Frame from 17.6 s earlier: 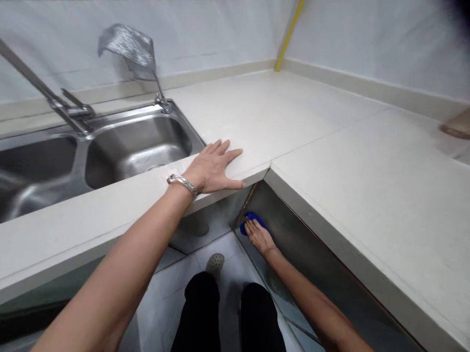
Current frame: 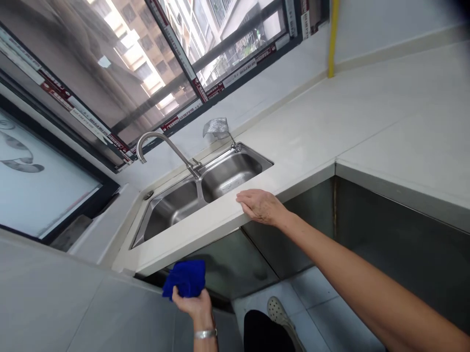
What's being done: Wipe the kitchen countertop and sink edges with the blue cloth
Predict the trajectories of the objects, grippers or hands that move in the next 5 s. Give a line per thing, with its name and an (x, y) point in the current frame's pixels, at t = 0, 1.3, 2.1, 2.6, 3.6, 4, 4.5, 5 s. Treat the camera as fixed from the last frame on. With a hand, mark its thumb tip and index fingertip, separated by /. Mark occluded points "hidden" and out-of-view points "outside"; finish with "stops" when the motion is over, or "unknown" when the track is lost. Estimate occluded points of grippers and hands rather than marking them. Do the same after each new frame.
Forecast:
blue cloth: (185, 279) (243, 244) (204, 265) (181, 277) (252, 239) (261, 252) (278, 282) (341, 249)
left hand: (179, 285)/(179, 271) (243, 254)/(234, 234) (197, 276)/(198, 256) (177, 283)/(169, 269) (250, 248)/(239, 229) (254, 249)/(248, 235) (273, 269)/(274, 262) (214, 238)/(208, 214)
right hand: (242, 204)/(237, 205) (242, 205)/(238, 202) (244, 207)/(237, 204) (243, 206)/(237, 203) (242, 205)/(238, 202) (246, 209)/(238, 206) (283, 275)/(271, 270) (344, 237)/(343, 237)

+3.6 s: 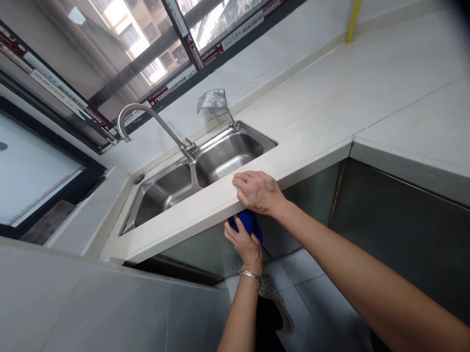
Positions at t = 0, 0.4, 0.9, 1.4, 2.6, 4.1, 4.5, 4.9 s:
blue cloth: (248, 225) (257, 238) (275, 270) (343, 236) hidden (326, 182) (353, 184) outside
left hand: (245, 234)/(234, 215) (250, 236)/(244, 221) (271, 259)/(271, 249) (207, 225)/(201, 200) (204, 227)/(196, 202) (202, 223)/(194, 200) stops
right hand: (240, 189)/(235, 186) (244, 194)/(236, 191) (281, 264)/(267, 257) (349, 224)/(345, 224) unknown

